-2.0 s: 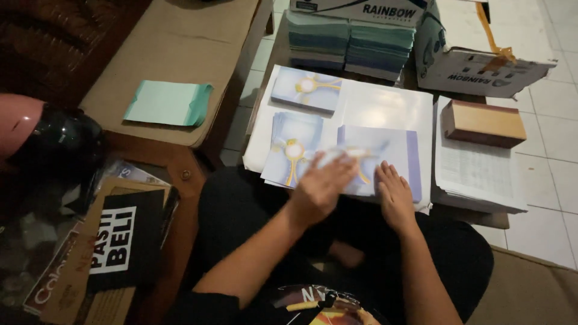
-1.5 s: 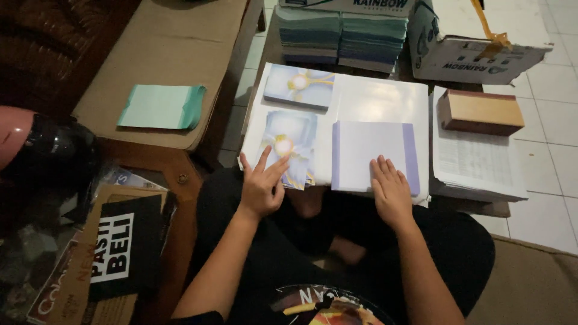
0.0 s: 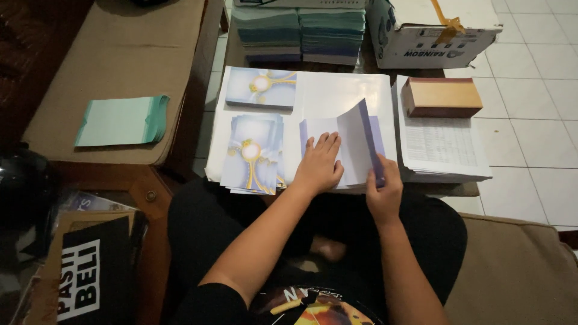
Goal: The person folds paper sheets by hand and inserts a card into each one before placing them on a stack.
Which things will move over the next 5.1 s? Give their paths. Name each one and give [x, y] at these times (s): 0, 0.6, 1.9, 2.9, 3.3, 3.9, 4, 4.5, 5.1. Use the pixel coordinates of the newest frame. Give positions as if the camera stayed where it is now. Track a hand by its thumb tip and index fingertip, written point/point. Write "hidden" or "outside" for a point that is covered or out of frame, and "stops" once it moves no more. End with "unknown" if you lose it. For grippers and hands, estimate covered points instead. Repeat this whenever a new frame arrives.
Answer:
lavender sheet with gold ornament: [345, 149] [335, 153] [317, 154] [321, 153] [319, 152] [318, 153] [318, 152] [316, 154] [248, 141]
left hand: [338, 162]/[339, 139] [333, 155]/[340, 144] [333, 145]/[326, 126] [342, 135]/[342, 116] [335, 167]/[329, 143] [334, 161]/[328, 141] [338, 150]/[333, 130] [342, 191]/[341, 151] [255, 162]/[269, 145]
right hand: [370, 169]/[374, 154] [334, 185]/[339, 159] [341, 167]/[337, 145] [341, 175]/[341, 153] [341, 172]/[340, 151] [340, 147]/[342, 128] [342, 158]/[343, 139] [366, 160]/[352, 144] [353, 169]/[347, 148]

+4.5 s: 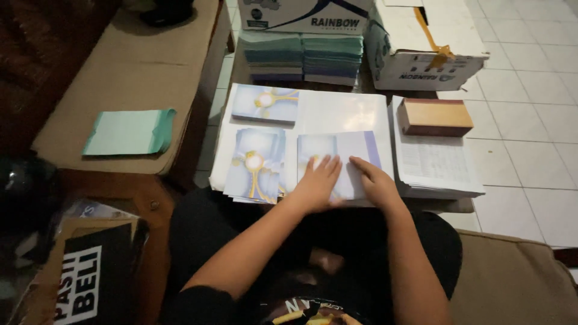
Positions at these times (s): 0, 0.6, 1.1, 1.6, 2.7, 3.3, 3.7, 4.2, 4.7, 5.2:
lavender sheet with gold ornament: [317, 167] [253, 152] [253, 162] stops
lavender sheet with gold ornament: [352, 162] [352, 162] [339, 168] [344, 164] [322, 163] [318, 165] [315, 165] [320, 165] stops
left hand: [342, 202]/[341, 165] [259, 173]/[273, 156] [320, 176]/[324, 157] [342, 168]/[338, 147] [305, 138]/[307, 130] [330, 146]/[326, 130] [329, 147]/[328, 130] [333, 147]/[336, 132] [332, 145]/[334, 131] [342, 160]/[339, 141]
right hand: [364, 173]/[351, 158] [352, 181]/[346, 162] [353, 180]/[345, 162] [349, 177]/[348, 159] [344, 187]/[335, 168] [345, 202]/[336, 181] [338, 157]/[332, 137] [344, 190]/[342, 167] [344, 175]/[340, 154] [345, 188]/[344, 165]

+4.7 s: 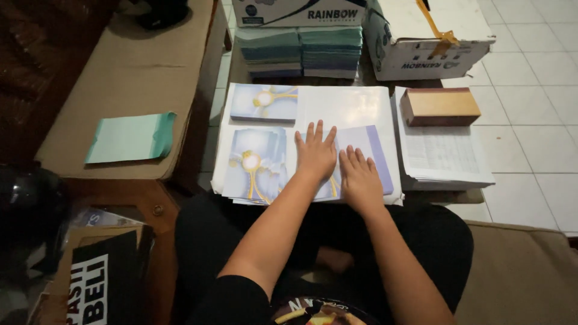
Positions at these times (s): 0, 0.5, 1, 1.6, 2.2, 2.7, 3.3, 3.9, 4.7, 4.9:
lavender sheet with gold ornament: [319, 165] [321, 169] [320, 167] [323, 164] [316, 181] [256, 160] [251, 167] stops
lavender sheet with gold ornament: [359, 152] [359, 152] [359, 152] [359, 152] [359, 152] [359, 152] [344, 172] [349, 168] [347, 166] [341, 168]
left hand: [333, 143]/[334, 129] [344, 158]/[340, 138] [340, 182]/[335, 159] [344, 150]/[340, 132] [321, 216]/[336, 184] [265, 190]/[270, 166] [336, 169]/[336, 150] [348, 175]/[338, 147] [342, 176]/[337, 150] [339, 173]/[334, 151]
right hand: [346, 173]/[342, 152] [348, 187]/[347, 163] [340, 162]/[331, 142] [348, 172]/[346, 150] [351, 171]/[344, 151] [351, 172]/[345, 152] [349, 170]/[343, 151] [359, 172]/[360, 157] [362, 170]/[361, 155] [357, 177]/[342, 162]

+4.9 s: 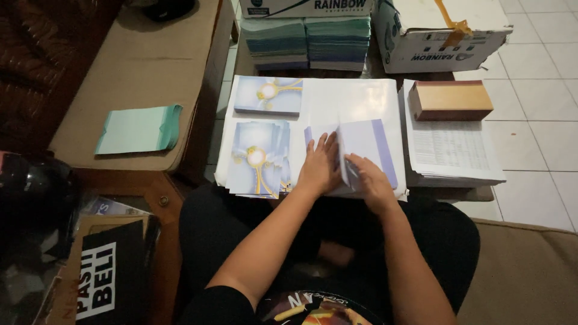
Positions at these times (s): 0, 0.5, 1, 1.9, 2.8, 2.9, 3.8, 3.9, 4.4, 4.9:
lavender sheet with gold ornament: [340, 158] [320, 159] [320, 163] [322, 161] [325, 160] [324, 160] [317, 174] [307, 165] [259, 156] [262, 156]
lavender sheet with gold ornament: [365, 150] [365, 150] [365, 150] [365, 150] [365, 150] [365, 150] [365, 150] [365, 150] [365, 150] [348, 154]
left hand: [343, 166]/[340, 144] [326, 145]/[317, 123] [337, 153]/[339, 130] [340, 140]/[340, 121] [339, 138]/[337, 122] [338, 140]/[337, 123] [326, 205]/[344, 185] [314, 187]/[328, 169] [302, 191]/[299, 163] [352, 166]/[345, 142]
right hand: [362, 170]/[347, 155] [346, 169]/[342, 162] [354, 191]/[345, 174] [352, 186]/[346, 160] [353, 180]/[348, 155] [351, 168]/[347, 145] [363, 148]/[354, 127] [363, 149]/[352, 134] [358, 148]/[349, 136] [362, 143]/[356, 135]

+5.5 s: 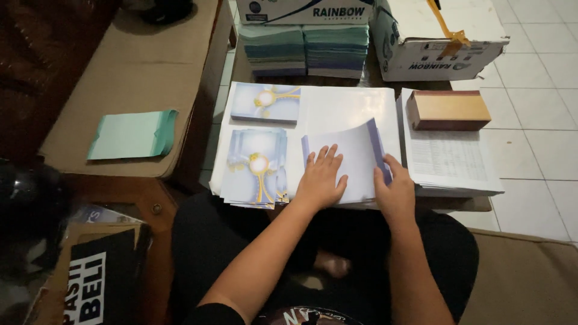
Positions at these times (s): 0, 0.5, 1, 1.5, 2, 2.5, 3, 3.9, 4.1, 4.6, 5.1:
lavender sheet with gold ornament: [346, 162] [329, 159] [322, 169] [317, 169] [318, 171] [317, 171] [316, 171] [320, 169] [321, 169] [318, 184] [265, 153]
left hand: [346, 176]/[341, 156] [318, 163]/[318, 152] [337, 160]/[338, 142] [334, 158]/[331, 137] [335, 152]/[338, 133] [333, 152]/[335, 134] [334, 153]/[336, 134] [335, 146]/[336, 129] [336, 146]/[337, 128] [350, 223]/[343, 181] [277, 187]/[293, 167]
right hand: [375, 168]/[383, 158] [346, 182]/[340, 167] [350, 192]/[339, 169] [342, 163]/[334, 141] [355, 199]/[342, 173] [343, 162]/[338, 140] [346, 180]/[343, 159] [341, 155]/[338, 138] [345, 179]/[341, 158] [349, 191]/[349, 166] [350, 189]/[350, 165]

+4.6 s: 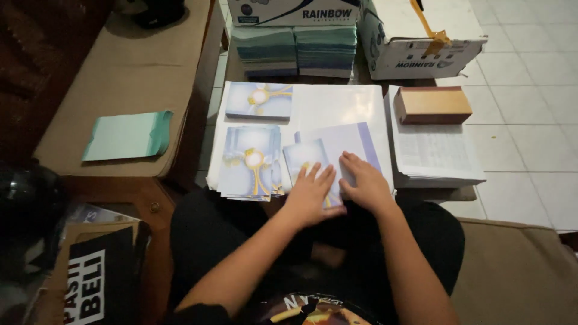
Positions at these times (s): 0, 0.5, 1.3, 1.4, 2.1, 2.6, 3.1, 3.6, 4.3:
lavender sheet with gold ornament: [311, 175] [260, 145] [247, 160] stops
lavender sheet with gold ornament: [342, 156] [342, 156] [341, 157] [342, 157] [342, 155] [340, 152] [313, 155] [308, 162] [311, 165]
left hand: [342, 212]/[335, 172] [272, 177]/[286, 158] [338, 168]/[338, 149] [339, 169]/[334, 147] [339, 169]/[333, 150] [338, 169]/[333, 151] [312, 149]/[294, 127] [329, 166]/[320, 145] [330, 148]/[329, 131]
right hand: [341, 182]/[340, 158] [341, 180]/[341, 157] [340, 178]/[341, 156] [346, 174]/[345, 157] [370, 167]/[377, 154] [363, 167]/[366, 148] [334, 176]/[332, 164] [336, 174]/[328, 155] [344, 189]/[336, 164]

